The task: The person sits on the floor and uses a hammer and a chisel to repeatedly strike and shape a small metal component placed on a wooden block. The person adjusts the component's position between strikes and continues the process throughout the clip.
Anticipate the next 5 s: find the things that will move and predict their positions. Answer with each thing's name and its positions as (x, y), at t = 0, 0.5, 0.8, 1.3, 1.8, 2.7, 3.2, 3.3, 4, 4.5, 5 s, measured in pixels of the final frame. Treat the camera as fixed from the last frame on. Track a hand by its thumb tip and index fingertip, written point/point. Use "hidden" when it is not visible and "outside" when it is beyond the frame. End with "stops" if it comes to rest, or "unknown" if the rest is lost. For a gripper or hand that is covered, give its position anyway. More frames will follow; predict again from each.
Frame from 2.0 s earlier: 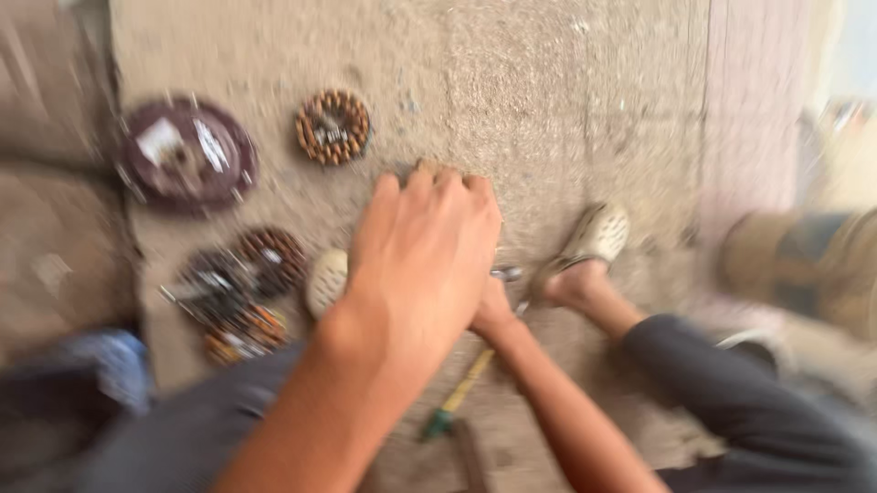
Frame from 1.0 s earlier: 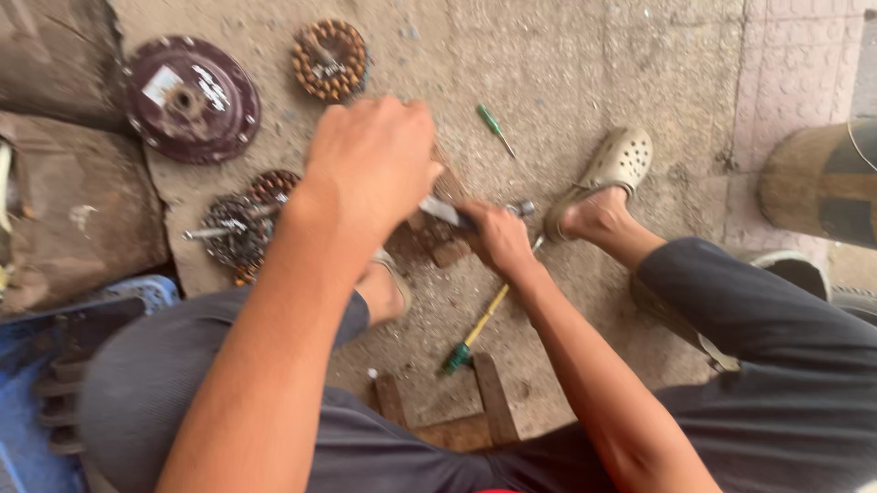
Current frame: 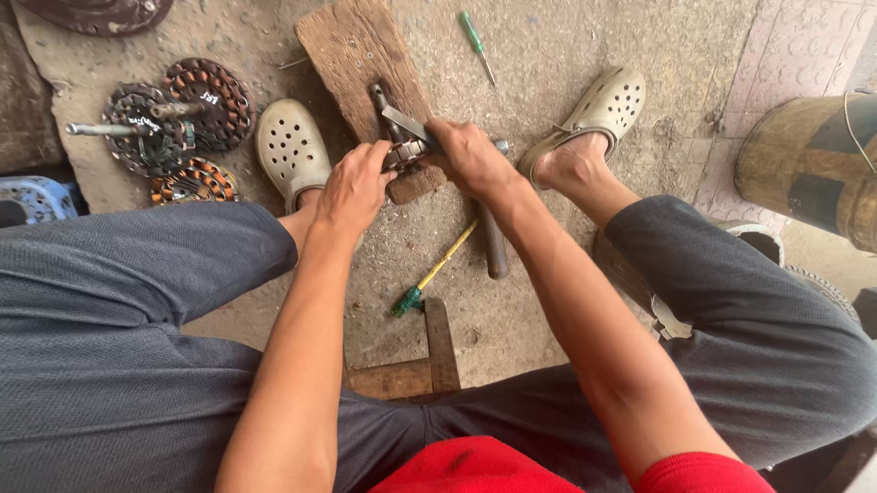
blue-handled chisel: (418, 130) (424, 162) (427, 162) (440, 167) (421, 222) (419, 227) (422, 225) (422, 225) (434, 182) (416, 158) (421, 157)
metal fan stator with shaft: (404, 153) (407, 181) (407, 177) (406, 183) (418, 177) (420, 182) stops
wooden block: (367, 93) (401, 119) stops
left hand: (393, 176)/(390, 149) (387, 192)/(393, 168) (390, 190)/(395, 168) (389, 196)/(396, 162) (390, 186)/(405, 150) (387, 191)/(408, 153) (388, 189)/(409, 152) (389, 188)/(410, 152) (416, 173)/(417, 166) (413, 176)/(403, 163) (430, 168)/(414, 148)
right hand: (424, 161)/(434, 141) (423, 196)/(435, 181) (428, 192)/(431, 175) (433, 193)/(446, 169) (422, 231)/(420, 229) (426, 218)/(417, 232) (427, 216)/(417, 227) (427, 214)/(421, 214) (432, 161)/(431, 154) (407, 164)/(418, 162) (417, 164)/(425, 164)

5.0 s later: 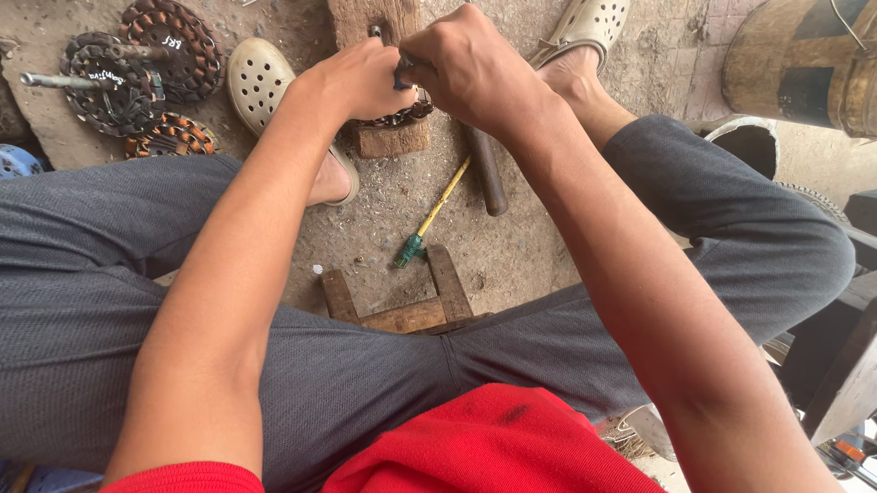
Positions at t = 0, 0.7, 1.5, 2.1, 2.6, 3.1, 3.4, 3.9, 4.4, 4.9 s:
blue-handled chisel: (403, 74) (389, 107) (400, 99) (418, 102) (416, 106) (414, 110) (413, 120) (415, 98) (403, 104) (401, 70)
ball-peen hammer: (484, 159) (474, 127) (478, 161) (553, 126) (483, 153) (590, 154) (572, 140) (574, 159) (533, 155) (546, 185)
metal fan stator with shaft: (401, 111) (407, 92) stops
left hand: (412, 93)/(393, 73) (384, 123)/(399, 105) (402, 115)/(397, 107) (403, 124)/(399, 117) (385, 131)/(395, 117) (396, 144)/(399, 126) (393, 137)/(399, 128) (377, 125)/(405, 85) (407, 115)/(407, 92) (430, 92)/(390, 87)
right hand: (401, 69)/(409, 71) (465, 172)/(499, 153) (522, 225)/(545, 211) (549, 220)/(552, 219) (521, 221)/(540, 233) (555, 256)/(557, 260) (564, 247)/(568, 260) (570, 250)/(573, 260) (538, 228)/(535, 245) (549, 236)/(541, 251)

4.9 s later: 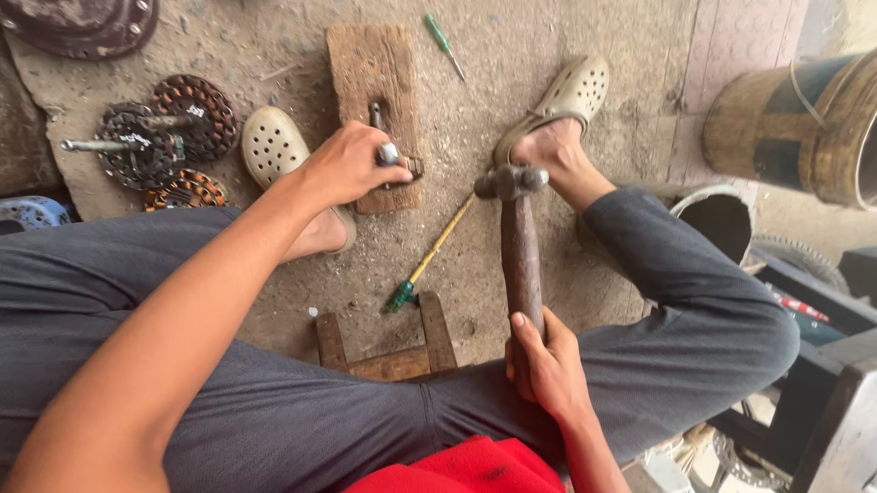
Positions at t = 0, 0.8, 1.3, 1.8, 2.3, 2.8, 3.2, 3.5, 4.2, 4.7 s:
blue-handled chisel: (388, 155) (379, 162) (390, 162) (400, 162) (390, 136) (375, 99) (362, 148) (371, 151) (381, 162) hidden
ball-peen hammer: (519, 257) (505, 246) (464, 231) (589, 195) (458, 243) (557, 243) (540, 245) (535, 236) (523, 234) (454, 236)
metal fan stator with shaft: (404, 168) (401, 159) (386, 163) stops
left hand: (413, 175)/(378, 168) (400, 160)/(397, 152) (401, 178)/(391, 163) (399, 193)/(396, 181) (395, 186)/(399, 167) (408, 128)/(392, 125) (381, 168)/(384, 152) (383, 172)/(390, 156) (384, 178)/(389, 163) (377, 185)/(400, 161)
right hand: (517, 310)/(511, 322) (508, 306)/(509, 326) (478, 297)/(499, 289) (515, 293)/(516, 317) (481, 309)/(502, 297) (549, 296)/(535, 305) (536, 297)/(525, 304) (532, 291)/(524, 299) (524, 291)/(523, 304) (481, 297)/(497, 281)

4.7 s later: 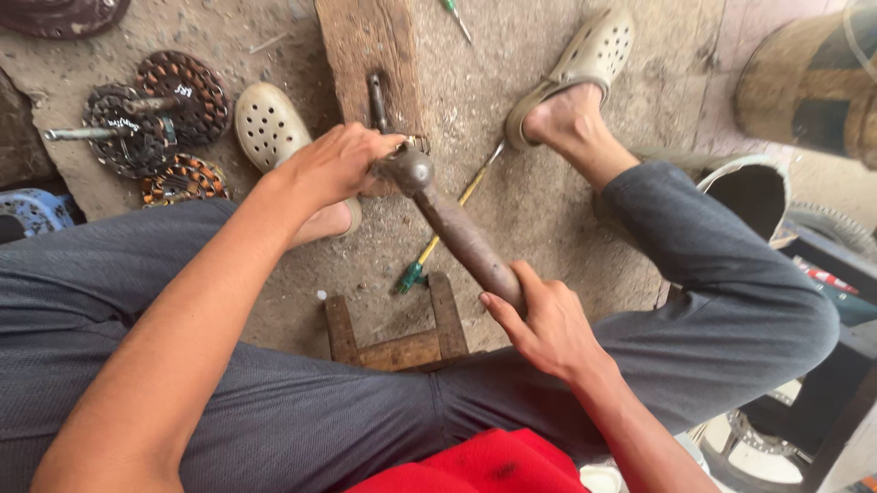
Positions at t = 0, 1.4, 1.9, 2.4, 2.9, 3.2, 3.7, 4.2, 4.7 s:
blue-handled chisel: hidden hidden (394, 165) (392, 173) (412, 167) (401, 162) (429, 181) (369, 200) (427, 182)
ball-peen hammer: (460, 233) (452, 257) (513, 213) (473, 176) (428, 177) stops
metal fan stator with shaft: (397, 142) (397, 142) (397, 142) (395, 166) (397, 161) (386, 164) (393, 163) stops
left hand: (378, 179)/(402, 153) (377, 171)/(391, 155) (372, 187)/(378, 177) (375, 171)/(389, 148) stops
right hand: (488, 300)/(505, 281) (480, 325)/(495, 313) (507, 280)/(513, 291) (461, 194)/(485, 180) (412, 166)/(408, 159) (412, 140)/(409, 152) (436, 181)/(433, 173) (379, 193)/(372, 191) (434, 192)/(432, 175)

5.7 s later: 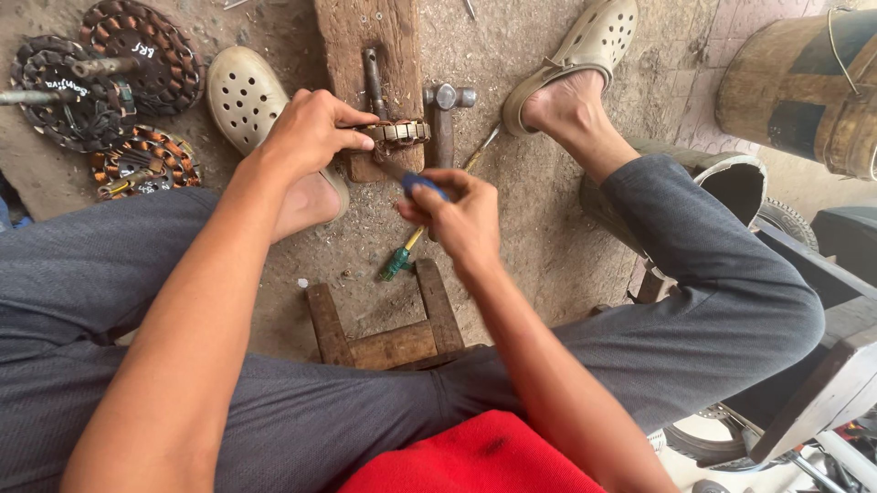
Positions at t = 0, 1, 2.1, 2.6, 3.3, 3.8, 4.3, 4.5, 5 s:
blue-handled chisel: (414, 182) (418, 132) (427, 156) (410, 148) (413, 175) (403, 159) (399, 153) (400, 150) (391, 163)
ball-peen hammer: (443, 147) (443, 147) (443, 147) (443, 147) (430, 158) (407, 151) (492, 157) (507, 234) (478, 222)
metal fan stator with shaft: (393, 133) (387, 125) (386, 126) (381, 119) (371, 124) (376, 110) (380, 121) (381, 122) (372, 139)
left hand: (372, 141)/(375, 115) (365, 150)/(370, 116) (361, 144)/(367, 107) (354, 137)/(358, 97) (393, 156)/(396, 116) (387, 145)/(399, 106) (382, 151)/(397, 101) stops
right hand: (420, 190)/(421, 178) (442, 135)/(440, 143) (434, 168)/(425, 153) (421, 158)/(413, 153) (430, 157)/(457, 165) (392, 194)/(418, 181) (492, 199)/(494, 204) (508, 292)/(514, 272) (487, 279)/(492, 280)

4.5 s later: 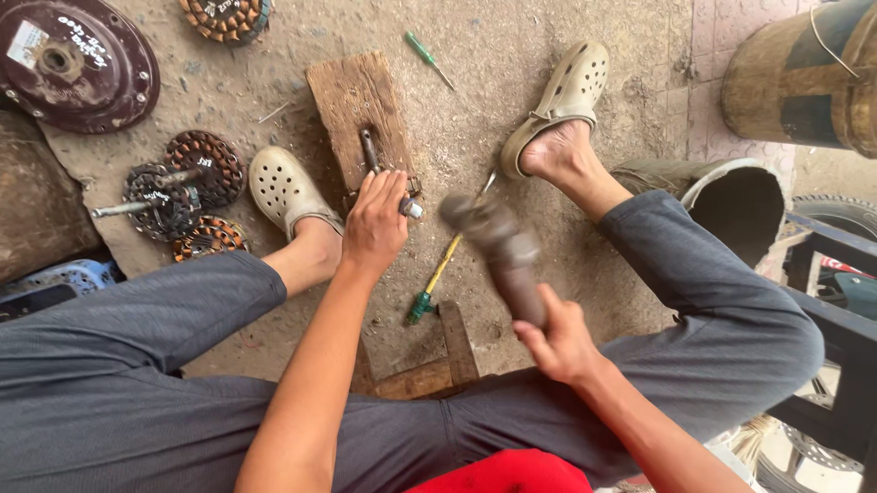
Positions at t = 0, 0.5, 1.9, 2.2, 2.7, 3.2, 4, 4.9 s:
blue-handled chisel: (410, 207) (403, 219) (432, 283) (422, 242) (418, 232) (418, 232) (419, 219) hidden
ball-peen hammer: (507, 267) (481, 259) (453, 208) stops
metal fan stator with shaft: (388, 188) (381, 202) (385, 206) (385, 206) (395, 199) stops
left hand: (396, 213)/(400, 172) (396, 212)/(399, 173) (423, 286)/(421, 274) (356, 219)/(346, 178) (372, 225)/(372, 180) (373, 224)/(373, 178) (380, 219)/(378, 178) (397, 206)/(402, 177)
right hand: (511, 321)/(519, 301) (492, 311)/(503, 312) (443, 285)/(448, 288) (433, 249)/(427, 246) (427, 241)/(421, 243) (422, 238)/(415, 242) (435, 237)/(426, 220) (392, 215)/(389, 190)

